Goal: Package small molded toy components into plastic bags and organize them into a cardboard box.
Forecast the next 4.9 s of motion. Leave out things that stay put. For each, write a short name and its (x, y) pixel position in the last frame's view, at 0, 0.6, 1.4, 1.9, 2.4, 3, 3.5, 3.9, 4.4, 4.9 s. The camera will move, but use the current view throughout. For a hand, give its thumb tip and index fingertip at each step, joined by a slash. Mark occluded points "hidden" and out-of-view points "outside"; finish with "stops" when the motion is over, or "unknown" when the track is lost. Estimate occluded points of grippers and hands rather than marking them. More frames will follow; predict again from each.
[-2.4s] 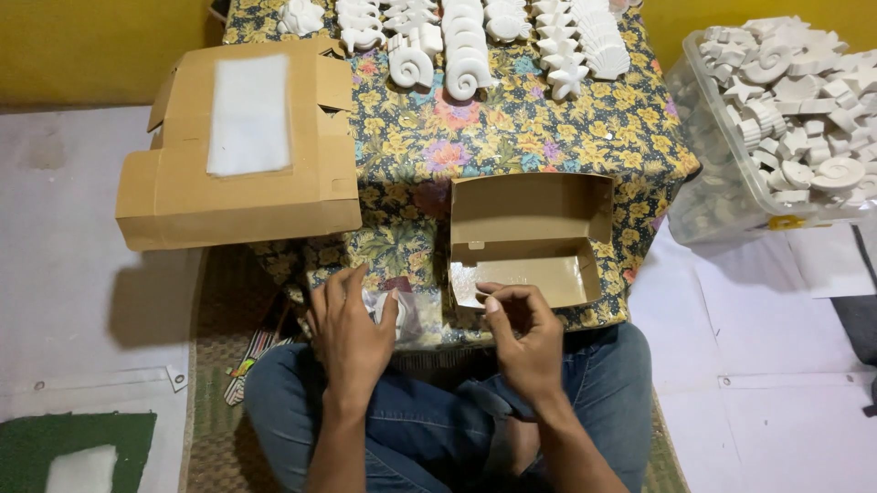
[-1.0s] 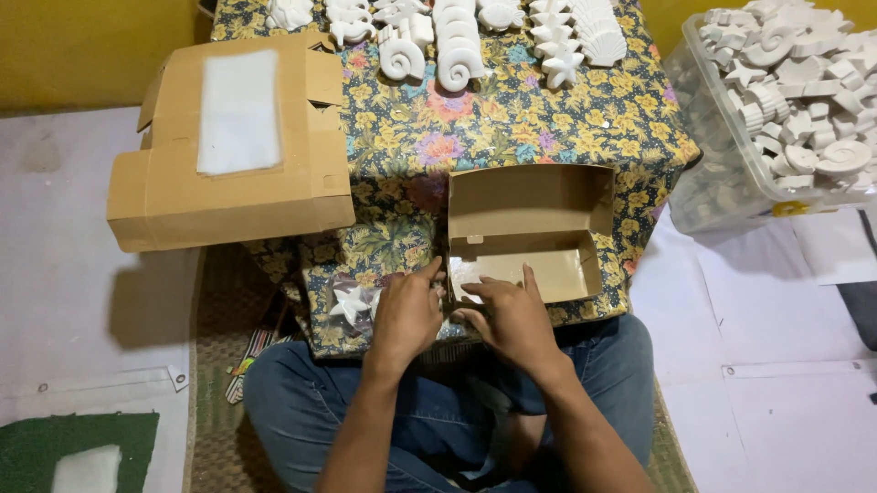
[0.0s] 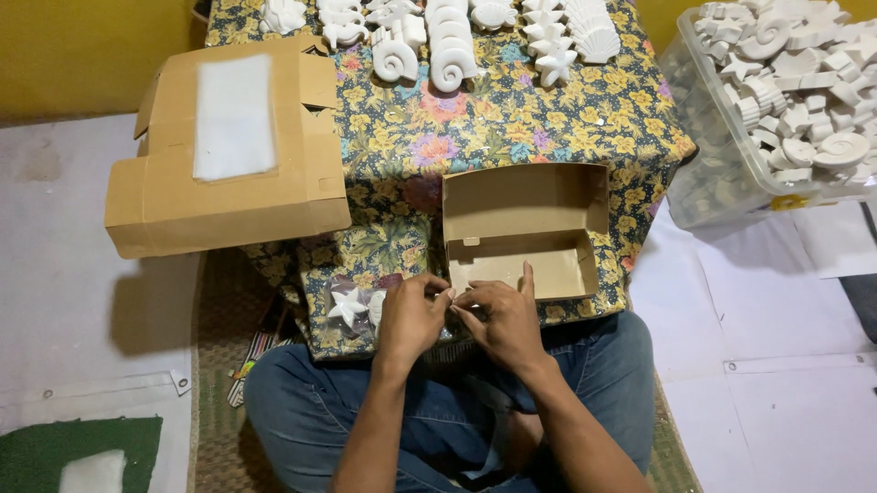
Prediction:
open brown cardboard box: (523, 237) (526, 240) (522, 242) (520, 244) (521, 242) (520, 239) (518, 240) (514, 242) (515, 237) (506, 243)
left hand: (453, 297)/(450, 292) (446, 285)/(442, 282) (452, 302)/(444, 271) (460, 300)/(448, 268) (463, 298)/(447, 260) (451, 252)/(442, 271) (451, 262)/(431, 252) (461, 260)/(420, 205) (489, 258)/(444, 199) (427, 269)/(380, 214)
right hand: (456, 311)/(457, 307) (454, 320)/(460, 303) (576, 269)/(610, 247) (579, 272)/(586, 249) (579, 267)/(582, 244) (583, 242)/(590, 243) (569, 252)/(589, 240) (570, 239)/(608, 196) (546, 236)/(582, 197) (581, 272)/(636, 229)

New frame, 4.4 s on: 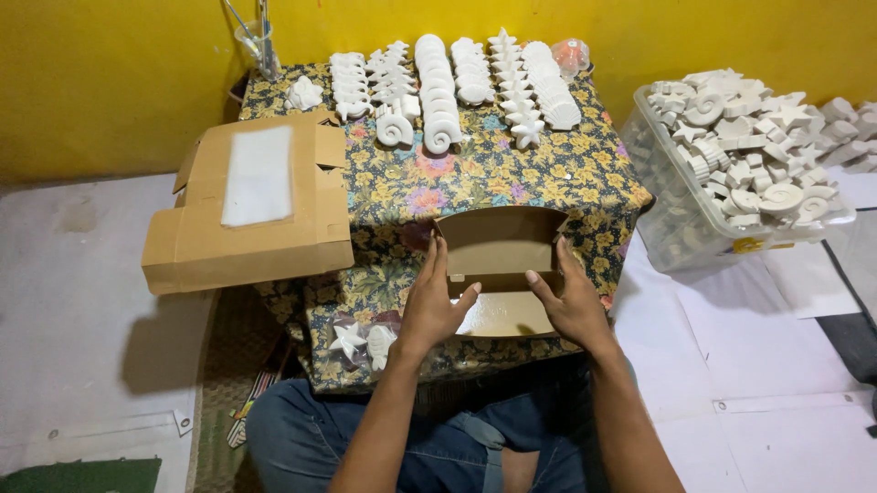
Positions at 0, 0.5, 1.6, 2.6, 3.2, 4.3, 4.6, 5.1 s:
clear bag of white molded figures: (371, 342) (371, 342) (373, 346) (395, 361) (440, 373) (438, 372) (442, 380) (447, 382)
left hand: (479, 290)/(440, 240) (425, 297)/(385, 252) (379, 379)/(362, 316) (413, 399)/(394, 324) (451, 399)/(445, 347) (456, 401)/(446, 339) (457, 394)/(451, 355) (459, 387)/(448, 353)
right hand: (528, 271)/(559, 239) (559, 301)/(604, 264) (406, 376)/(415, 378) (428, 339)/(432, 359) (502, 311)/(503, 326) (461, 362)/(469, 316) (470, 337)/(472, 344) (466, 336)/(479, 293)

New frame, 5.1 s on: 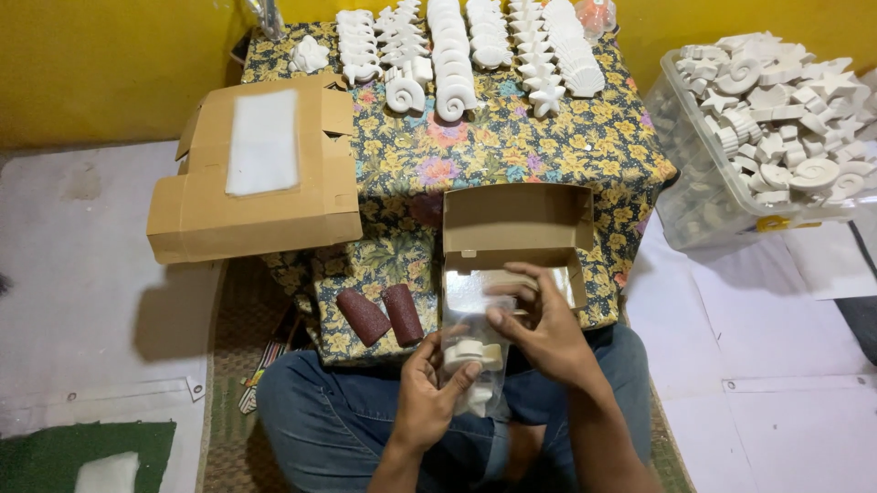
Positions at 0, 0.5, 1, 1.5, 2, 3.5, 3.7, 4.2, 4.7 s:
clear bag of white molded figures: (473, 363) (469, 376) (459, 377) (451, 360) (458, 374) (474, 363) (471, 360) (487, 313) (493, 290)
left hand: (480, 366)/(468, 330) (464, 356)/(466, 342) (456, 353)/(452, 334) (449, 346)/(443, 330) (458, 354)/(452, 336) (474, 368)/(466, 327) (473, 362)/(438, 310) (483, 317)/(457, 277) (495, 289)/(472, 270)
right hand: (489, 315)/(502, 270) (480, 332)/(478, 350) (471, 349)/(456, 343) (447, 386)/(448, 351) (454, 398)/(460, 377) (501, 355)/(511, 372) (496, 355)/(514, 359) (489, 339)/(492, 291) (491, 292)/(485, 262)

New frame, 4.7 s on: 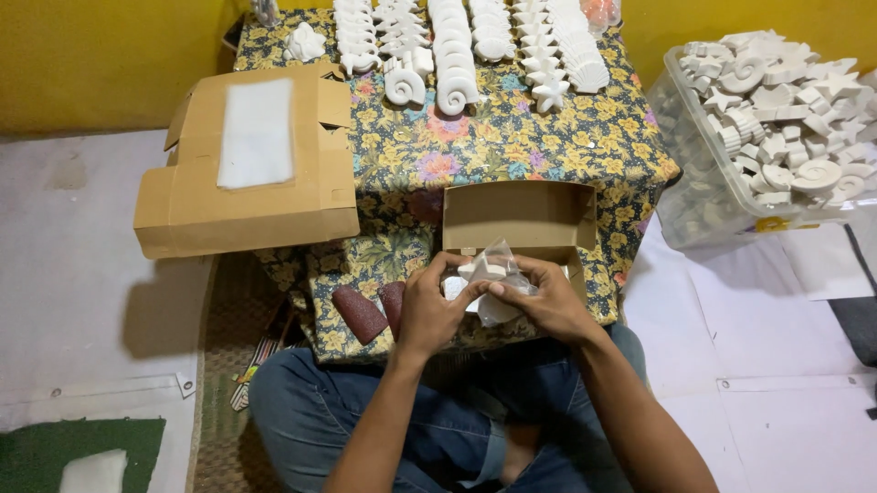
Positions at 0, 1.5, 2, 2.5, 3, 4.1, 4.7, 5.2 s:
clear bag of white molded figures: (491, 286) (479, 295) (477, 293) (474, 290) (474, 289) (476, 302) stops
left hand: (493, 286)/(470, 265) (458, 325)/(457, 282) (459, 323)/(455, 283) (456, 325)/(455, 284) (452, 324)/(453, 283) (300, 337)/(285, 324) (261, 327)/(252, 319) (306, 204)/(280, 176)
right hand: (489, 288)/(483, 258) (503, 300)/(497, 271) (489, 294)/(498, 266) (479, 293)/(488, 270) (486, 293)/(497, 268) (629, 376)/(658, 371) (634, 356)/(634, 359) (644, 354)/(638, 368)

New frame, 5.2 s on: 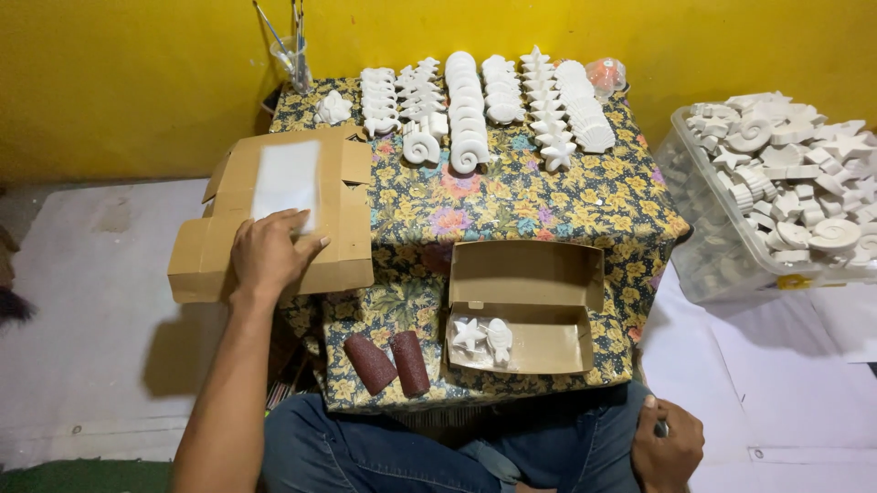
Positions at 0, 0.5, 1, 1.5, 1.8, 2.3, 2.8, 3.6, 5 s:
empty clear plastic bag: (286, 183) (292, 183) (297, 181) (300, 184) (269, 178) (439, 384) (443, 406) (477, 391) (458, 463)
left hand: (327, 240)/(306, 214) (304, 240)/(314, 209) (290, 223)/(306, 212) (296, 213)/(292, 206) (257, 176)/(239, 185) (455, 386)/(440, 394) (487, 435)/(490, 421) (449, 415)/(448, 412) (450, 427)/(445, 450)
right hand: (654, 396)/(650, 411) (653, 396)/(649, 409) (654, 393)/(650, 405) (654, 396)/(650, 407) (658, 397)/(653, 409) (488, 458)/(495, 391) (491, 426)/(474, 405) (483, 417)/(486, 421) (472, 423)/(479, 433)

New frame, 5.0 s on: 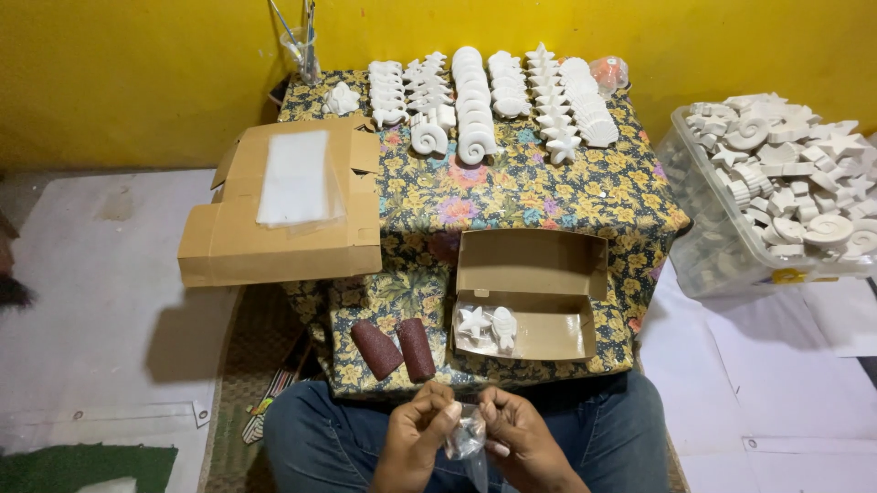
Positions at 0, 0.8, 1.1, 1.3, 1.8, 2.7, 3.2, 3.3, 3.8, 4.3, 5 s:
empty clear plastic bag: (469, 441) (456, 380) (437, 354) (452, 355) (473, 357) (459, 361) (466, 361) (469, 362) (499, 357) (459, 385) (447, 393)
left hand: (460, 409)/(454, 431) (460, 392)/(457, 401) (472, 405)/(472, 406) (464, 402)/(463, 405) (470, 392)/(460, 365) (435, 363)/(443, 348) (442, 379)/(438, 376) (442, 379)/(435, 376) (497, 413)/(398, 328) (411, 352)/(372, 306) (457, 411)/(439, 355)
right hand: (480, 406)/(487, 416) (460, 407)/(470, 381) (476, 392)/(485, 366) (488, 379)/(495, 377) (489, 383)/(500, 394) (488, 371)/(491, 369) (496, 354)/(510, 371) (495, 366)/(508, 368) (525, 346)/(536, 336) (498, 375)/(498, 350) (463, 377)/(447, 351)

